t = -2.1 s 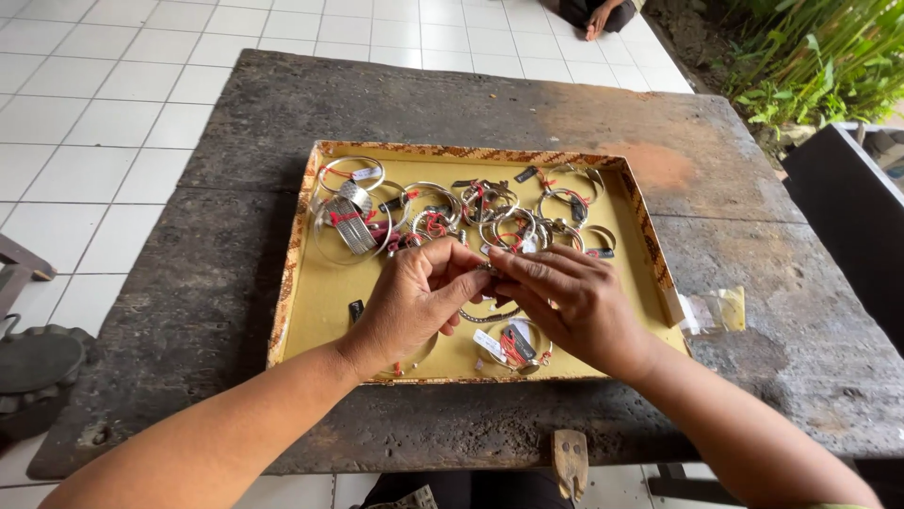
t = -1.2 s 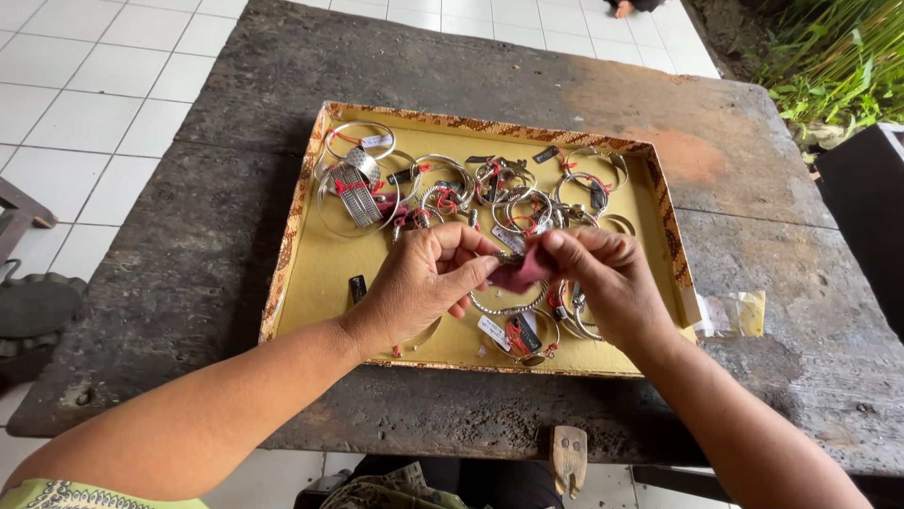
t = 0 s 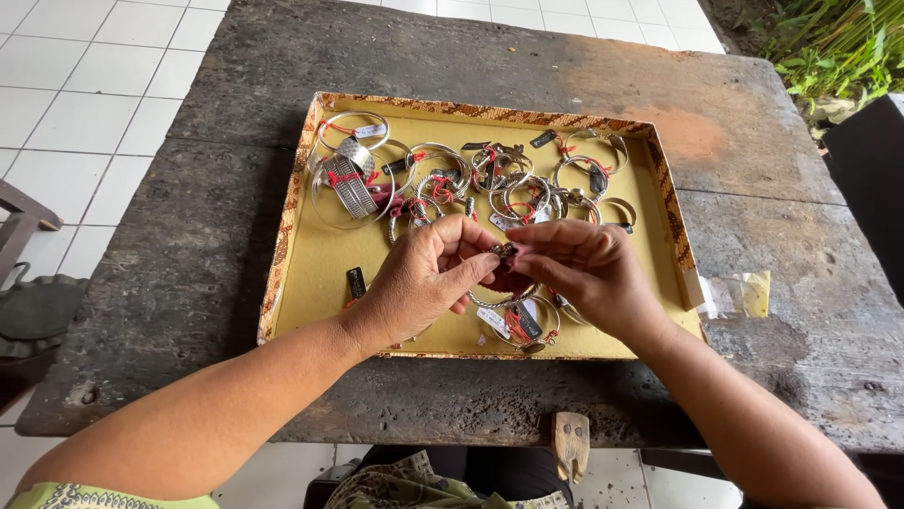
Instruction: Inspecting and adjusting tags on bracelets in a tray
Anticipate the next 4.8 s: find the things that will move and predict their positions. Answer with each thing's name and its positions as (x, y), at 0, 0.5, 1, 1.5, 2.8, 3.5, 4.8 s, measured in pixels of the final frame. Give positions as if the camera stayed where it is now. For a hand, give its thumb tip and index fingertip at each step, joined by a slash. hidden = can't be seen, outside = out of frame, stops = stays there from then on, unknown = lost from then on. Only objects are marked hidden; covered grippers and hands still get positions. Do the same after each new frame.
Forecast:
twisted silver bracelet: (501, 277) (487, 269) (504, 264) (509, 253) (512, 281) (519, 278) (489, 277)
maroon polishing cloth: (510, 274) (509, 269) (513, 273) (521, 270) (529, 295) (543, 302) (523, 309)
left hand: (501, 259)/(501, 251) (498, 253)/(492, 244) (512, 267)/(515, 253) (507, 265)/(505, 252) (513, 284)/(511, 272) (513, 284)/(516, 270) (509, 284)/(507, 284)
right hand: (519, 270)/(511, 244) (520, 254)/(508, 251) (522, 269)/(512, 269) (536, 256)/(525, 260) (541, 287)/(532, 304) (549, 277)/(545, 299) (519, 278)/(522, 307)

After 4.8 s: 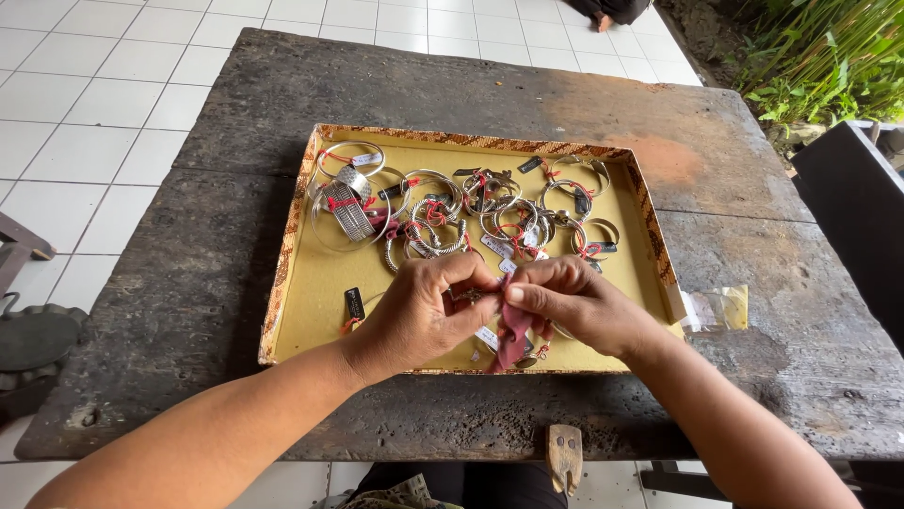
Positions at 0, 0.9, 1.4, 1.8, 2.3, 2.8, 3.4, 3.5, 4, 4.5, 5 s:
twisted silver bracelet: (480, 294) (492, 294) (497, 285) (499, 295) (508, 280) (505, 296) (508, 282) (505, 299) (518, 288) (502, 303) (513, 281)
maroon polishing cloth: (513, 325) (515, 320) (517, 303) (509, 287) (500, 268) (497, 265) (492, 263) (485, 264) (483, 271) (484, 268) (485, 264)
left hand: (499, 301)/(497, 301) (492, 271)/(489, 282) (498, 281)/(505, 300) (509, 298)/(518, 316) (507, 290)/(507, 306) (516, 303)/(514, 312) (514, 290)/(518, 312) (517, 297)/(520, 315) (522, 316)/(515, 325) (516, 300)/(519, 317) (515, 293)/(518, 314)
right hand: (508, 295)/(513, 323) (505, 284)/(506, 320) (515, 271)/(506, 250) (521, 283)/(496, 270) (513, 267)/(500, 248) (505, 273)/(498, 258) (514, 259)/(504, 247) (509, 275)/(499, 261) (512, 269)/(497, 261) (512, 296)/(490, 269) (514, 262)/(501, 254)

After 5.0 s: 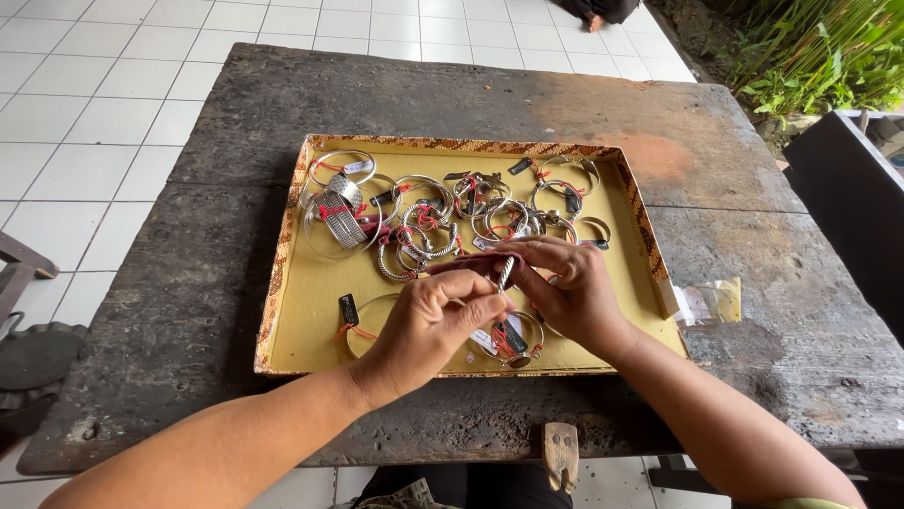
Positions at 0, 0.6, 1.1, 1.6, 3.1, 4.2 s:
twisted silver bracelet: (504, 280) (487, 278) (501, 274) (486, 286) (488, 272) (490, 279)
maroon polishing cloth: (477, 264) (506, 290) (514, 296) (503, 302) (498, 275) (502, 275)
left hand: (507, 292)/(511, 312) (468, 268)/(481, 291) (477, 275)/(493, 293) (474, 271)/(487, 288) (483, 266)/(489, 286) (472, 256)/(487, 274)
right hand: (506, 261)/(493, 254) (517, 282)/(511, 295) (524, 273)/(519, 290) (507, 291)/(504, 304) (506, 274)/(498, 260) (504, 262)/(497, 276)

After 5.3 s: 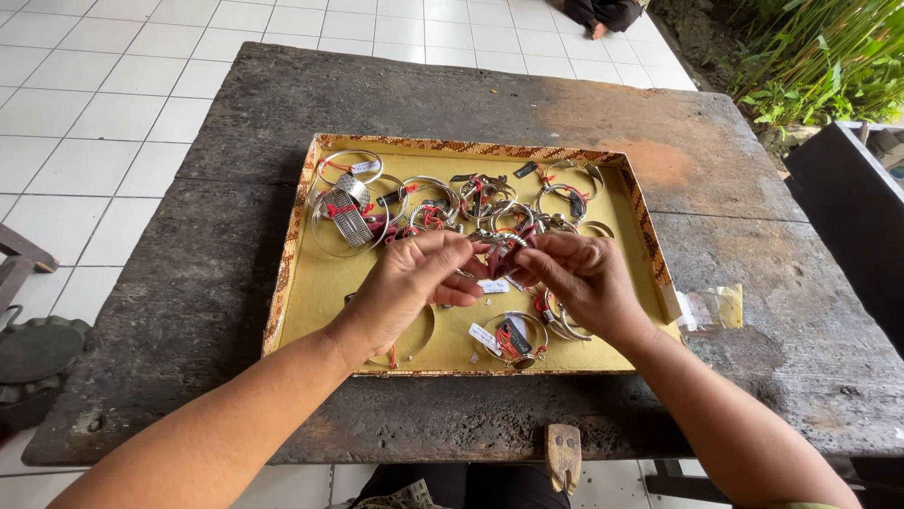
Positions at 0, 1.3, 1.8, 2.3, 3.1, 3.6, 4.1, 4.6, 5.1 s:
twisted silver bracelet: (494, 252) (495, 249) (524, 275) (512, 271) (535, 278) (502, 273) (497, 259) (536, 289) (509, 272)
maroon polishing cloth: (500, 260) (522, 241) (509, 255) (513, 253) (502, 259) (513, 255) (513, 256) (499, 269) (511, 258)
left hand: (465, 245)/(484, 250) (498, 287)/(498, 279) (518, 312)/(512, 315) (517, 304)/(517, 302) (519, 317)/(524, 315) (497, 277)/(505, 277) (501, 289)/(504, 279) (519, 329)/(520, 324) (514, 302)/(515, 300)
right hand: (519, 258)/(514, 266) (537, 237)/(528, 245) (513, 263)/(501, 275) (524, 266)/(526, 252) (512, 266)/(515, 279) (513, 267)/(512, 252) (504, 260)/(499, 264) (492, 270)/(494, 279) (513, 268)/(517, 260)

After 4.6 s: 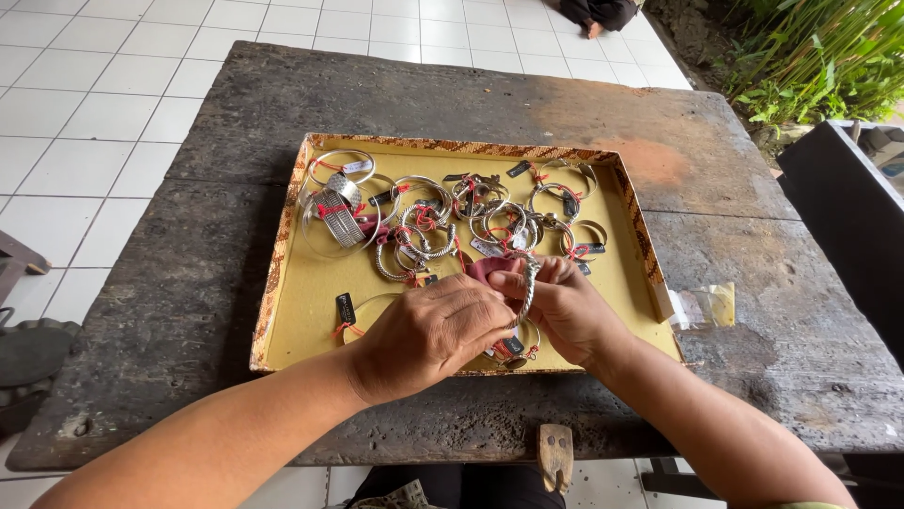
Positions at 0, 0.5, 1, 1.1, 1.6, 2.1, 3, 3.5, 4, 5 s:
twisted silver bracelet: (527, 288) (500, 272) (496, 285) (496, 272) (517, 286) (494, 274) (488, 266) (477, 235) (512, 267) (493, 273)
maroon polishing cloth: (492, 269) (503, 258) (499, 261) (506, 259) (493, 275) (505, 232) (500, 226) (519, 231) (488, 259) (506, 265)
left hand: (510, 329)/(512, 324) (505, 302)/(507, 300) (498, 297)/(502, 292) (501, 300)/(503, 293) (508, 327)/(508, 327) (498, 300)/(502, 298) (495, 293)/(496, 288) (476, 275)/(474, 266) (501, 309)/(498, 309) (477, 270)/(490, 273)
right hand: (484, 270)/(486, 279) (506, 268)/(509, 260) (505, 265)/(503, 267) (514, 247)/(498, 262) (492, 273)/(489, 282) (500, 271)/(503, 247) (498, 256)/(502, 248) (535, 229)/(527, 250) (497, 269)/(492, 248) (500, 262)/(503, 255)

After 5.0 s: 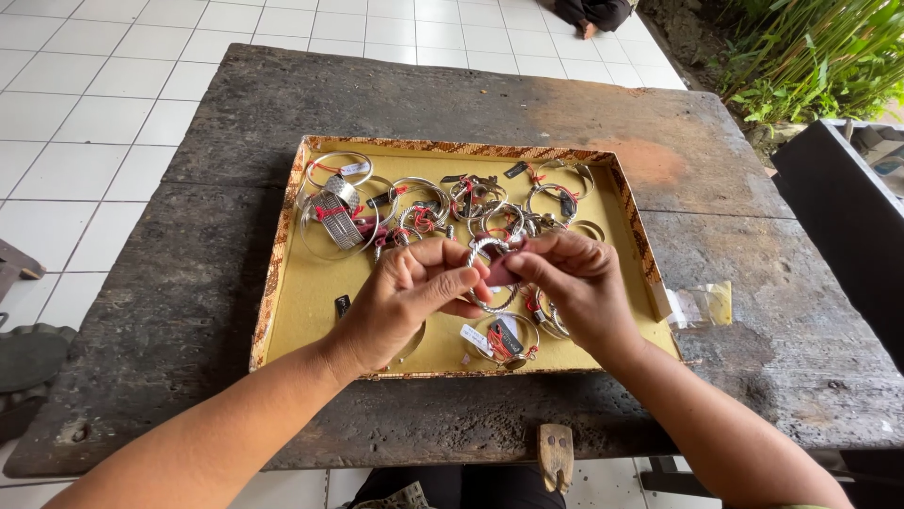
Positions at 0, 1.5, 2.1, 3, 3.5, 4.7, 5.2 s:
twisted silver bracelet: (492, 274) (485, 259) (482, 258) (526, 284) (539, 280) (504, 323) (469, 274)
maroon polishing cloth: (504, 266) (527, 243) (492, 274) (497, 275) (558, 205) (513, 239) (507, 254)
left hand: (476, 271)/(489, 274) (452, 247)/(471, 253) (459, 250)/(467, 271) (500, 320)/(506, 320) (508, 330)/(522, 301) (504, 312)/(507, 307) (478, 273)/(482, 275)
right hand: (498, 263)/(501, 256) (538, 233)/(539, 234) (491, 276)/(487, 257) (495, 273)/(496, 274) (557, 242)/(551, 231) (524, 278)/(510, 272) (515, 264)/(498, 230)

